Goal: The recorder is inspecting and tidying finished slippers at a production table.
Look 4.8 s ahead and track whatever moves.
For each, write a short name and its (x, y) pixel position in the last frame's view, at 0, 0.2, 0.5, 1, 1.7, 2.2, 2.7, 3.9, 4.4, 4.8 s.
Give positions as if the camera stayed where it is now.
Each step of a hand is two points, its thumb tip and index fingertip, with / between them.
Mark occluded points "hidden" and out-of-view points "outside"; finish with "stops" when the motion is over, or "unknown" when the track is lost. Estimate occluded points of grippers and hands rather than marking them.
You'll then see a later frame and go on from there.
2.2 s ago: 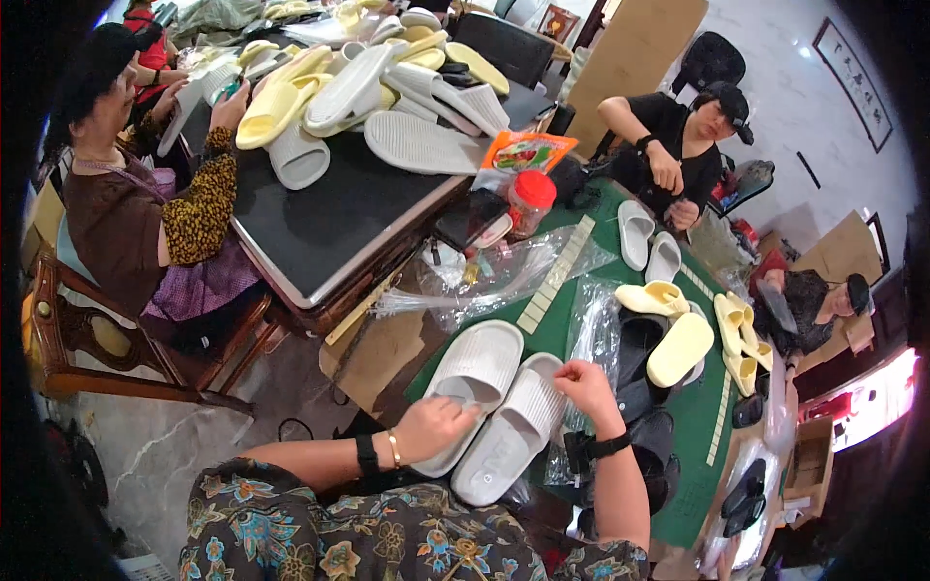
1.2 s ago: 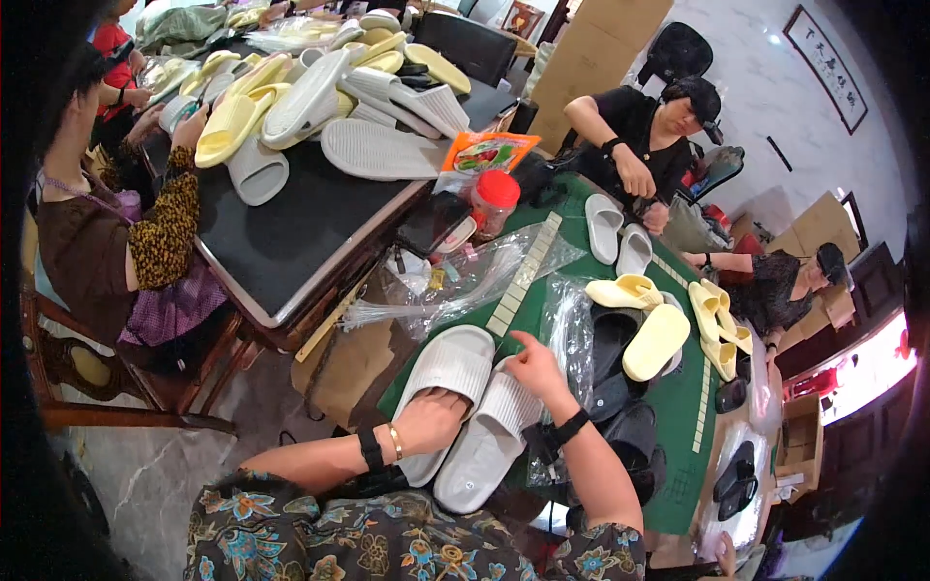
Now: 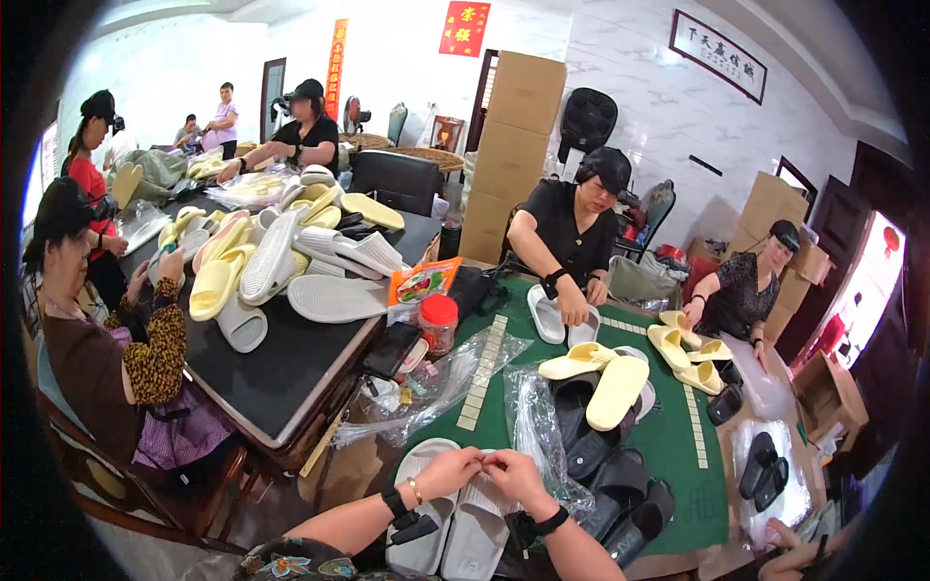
left hand: (478, 465)/(480, 457) (475, 461)/(475, 460) (479, 462)/(477, 459) (476, 458)/(474, 458) (472, 463)/(472, 461) (471, 460)/(472, 460) (471, 463)/(471, 459) (470, 468)/(470, 466) (472, 466)/(470, 463) (231, 301)/(281, 281)
right hand: (486, 466)/(485, 461) (485, 461)/(488, 455) (494, 457)/(490, 457) (486, 456)/(486, 449) (483, 462)/(484, 454) (481, 464)/(478, 460) (488, 462)/(484, 458) (477, 469)/(477, 468) (482, 467)/(482, 466) (638, 448)/(613, 427)

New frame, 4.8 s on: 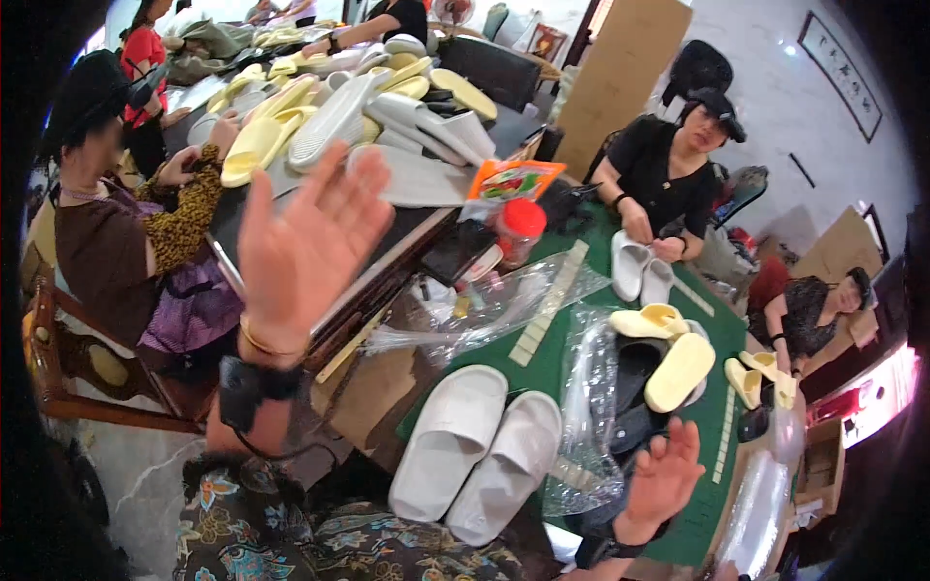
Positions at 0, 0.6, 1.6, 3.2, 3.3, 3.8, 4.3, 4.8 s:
light gray ribbed slipper: (448, 440) (448, 440) (599, 429) (695, 483) stops
light gray ribbed slipper: (507, 466) (515, 451) (589, 471) (690, 532) stops
light gray ribbed slipper: (333, 121) (348, 126) (493, 54) (498, 453) (502, 459) (495, 428) (473, 424) (481, 418)
light gray ribbed slipper: (413, 180) (413, 180) (422, 226) (430, 408) (435, 409) (530, 460) (516, 457) (526, 445)
left hand: (288, 173)/(364, 155) (308, 165)/(320, 177) (341, 123)/(371, 101) (478, 439)/(479, 424) (488, 456)/(488, 432) (469, 417)/(474, 390) (437, 434)/(450, 397) (462, 430)/(481, 410)
right hand: (695, 463)/(679, 428) (487, 466)/(514, 465) (616, 473)/(628, 454) (521, 466)/(526, 457) (514, 475)/(518, 462) (548, 483)/(561, 482) (532, 485)/(547, 474) (542, 471)/(558, 456)

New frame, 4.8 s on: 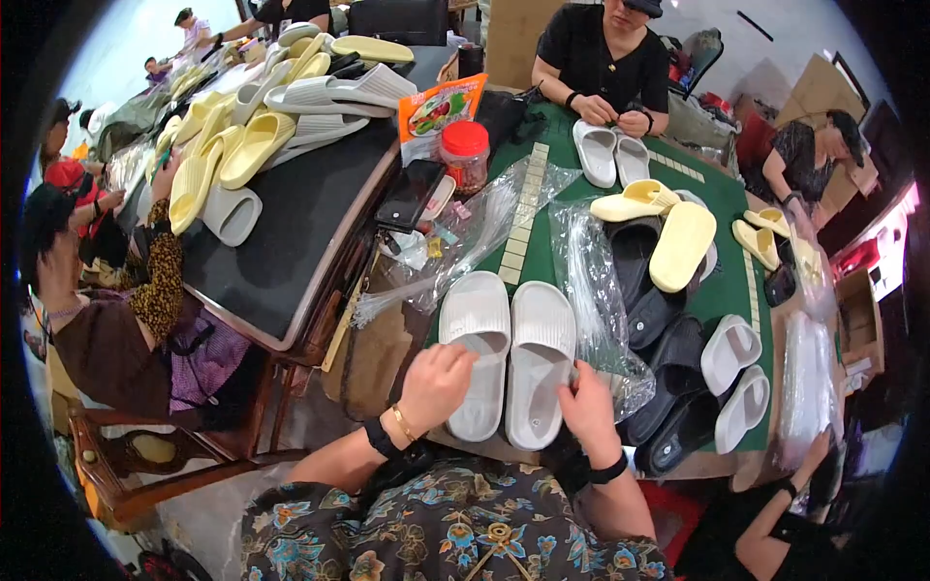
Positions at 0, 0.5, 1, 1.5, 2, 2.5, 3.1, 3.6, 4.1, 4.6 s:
light gray ribbed slipper: (541, 363) (527, 377) (520, 381) (519, 381) (523, 382) (522, 379) (521, 376) (538, 383) stops
thin clear plastic tie: hidden hidden hidden hidden hidden hidden (413, 268) (354, 261) (495, 373) (490, 453)
left hand: (462, 372)/(472, 345) (494, 409)/(490, 399) (401, 287)/(401, 285) (400, 283)/(400, 283) (401, 282)/(397, 283) (409, 285)/(404, 283) (390, 274)/(390, 273) (301, 279)/(307, 278) (419, 410)/(448, 388) (443, 439)/(450, 430)
right hand: (562, 386)/(575, 365) (557, 401)/(572, 376) (554, 402)/(566, 382) (551, 402)/(566, 380) (545, 403)/(563, 381) (543, 402)/(562, 381) (545, 398)/(566, 368) (556, 365)/(577, 326) (536, 386)/(537, 374) (520, 453)/(527, 451)

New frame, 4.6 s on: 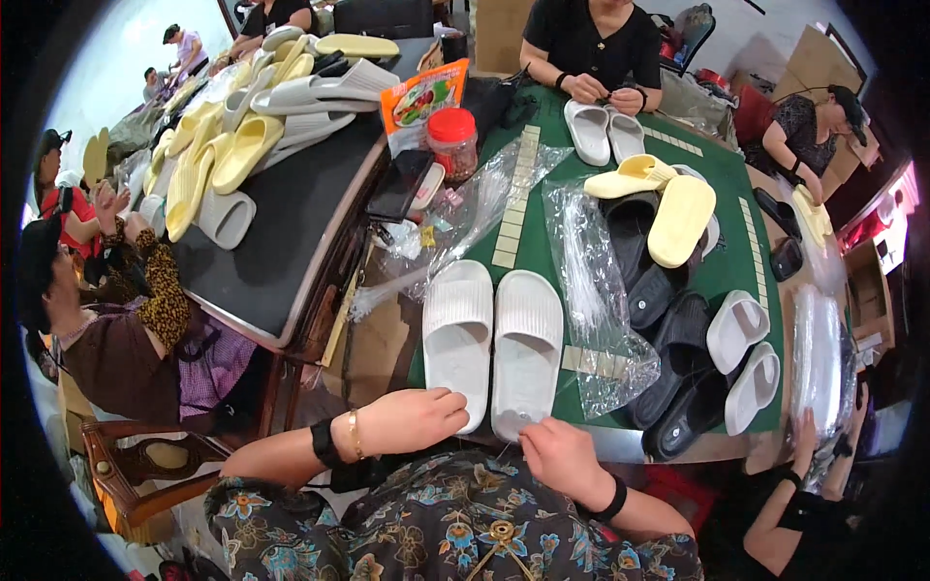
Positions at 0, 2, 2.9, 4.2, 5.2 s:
thin clear plastic tie: (494, 442) (493, 360) (509, 330) (516, 311) hidden
left hand: (444, 429)/(452, 420) (449, 315)/(436, 318) (446, 310)/(441, 312) (507, 315)/(506, 310) (299, 217)/(287, 210)
right hand: (525, 441)/(532, 439) (536, 389)/(537, 379) (576, 310)/(584, 314) (526, 317)/(526, 314) (759, 321)/(754, 316)

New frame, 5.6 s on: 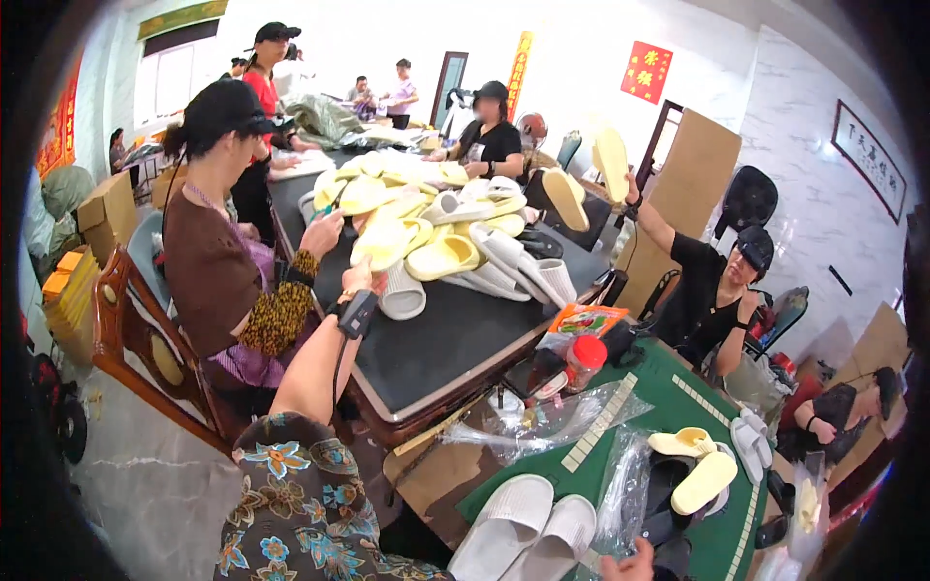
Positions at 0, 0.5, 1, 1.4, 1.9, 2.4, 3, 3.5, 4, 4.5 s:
light gray ribbed slipper: (503, 529) (504, 530) (711, 560) stops
light gray ribbed slipper: (555, 543) (577, 547) outside hidden hidden hidden outside stops
pale yellow slipper: (385, 240) (412, 187) (598, 406) (528, 524) (551, 521) (559, 522) (572, 518) (592, 531) (655, 553) (594, 574)
pale yellow slipper: (414, 234) (414, 234) (414, 234) (414, 234) (393, 237) (398, 241) (478, 305) (508, 513) (532, 511) (572, 531)
left hand: (365, 252)/(370, 257) (384, 266)/(381, 248) (517, 407)/(528, 393) (509, 480)/(521, 470) (383, 248)/(372, 249) (378, 252)/(366, 263) (417, 368)/(426, 357) (456, 538)/(454, 513) (506, 566)/(516, 552) outside
right hand: (615, 558)/(638, 544) (601, 548)/(619, 534) outside (569, 569)/(575, 553) (555, 560)/(557, 557) (556, 561)/(560, 561) (558, 557)/(558, 563) (554, 567)/(568, 559) (571, 560)/(568, 551) (564, 554)/(560, 547)

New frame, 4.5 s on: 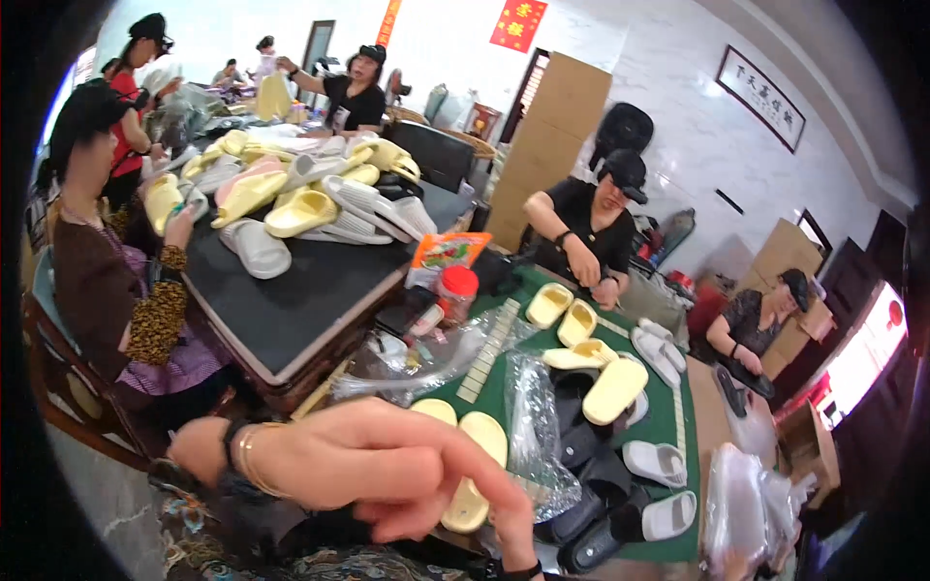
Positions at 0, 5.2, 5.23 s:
left hand: (449, 488)/(504, 496) (230, 534)/(244, 370) (235, 522)/(251, 358)
right hand: (495, 485)/(488, 480) (481, 497)/(474, 494) (481, 497)/(474, 494)

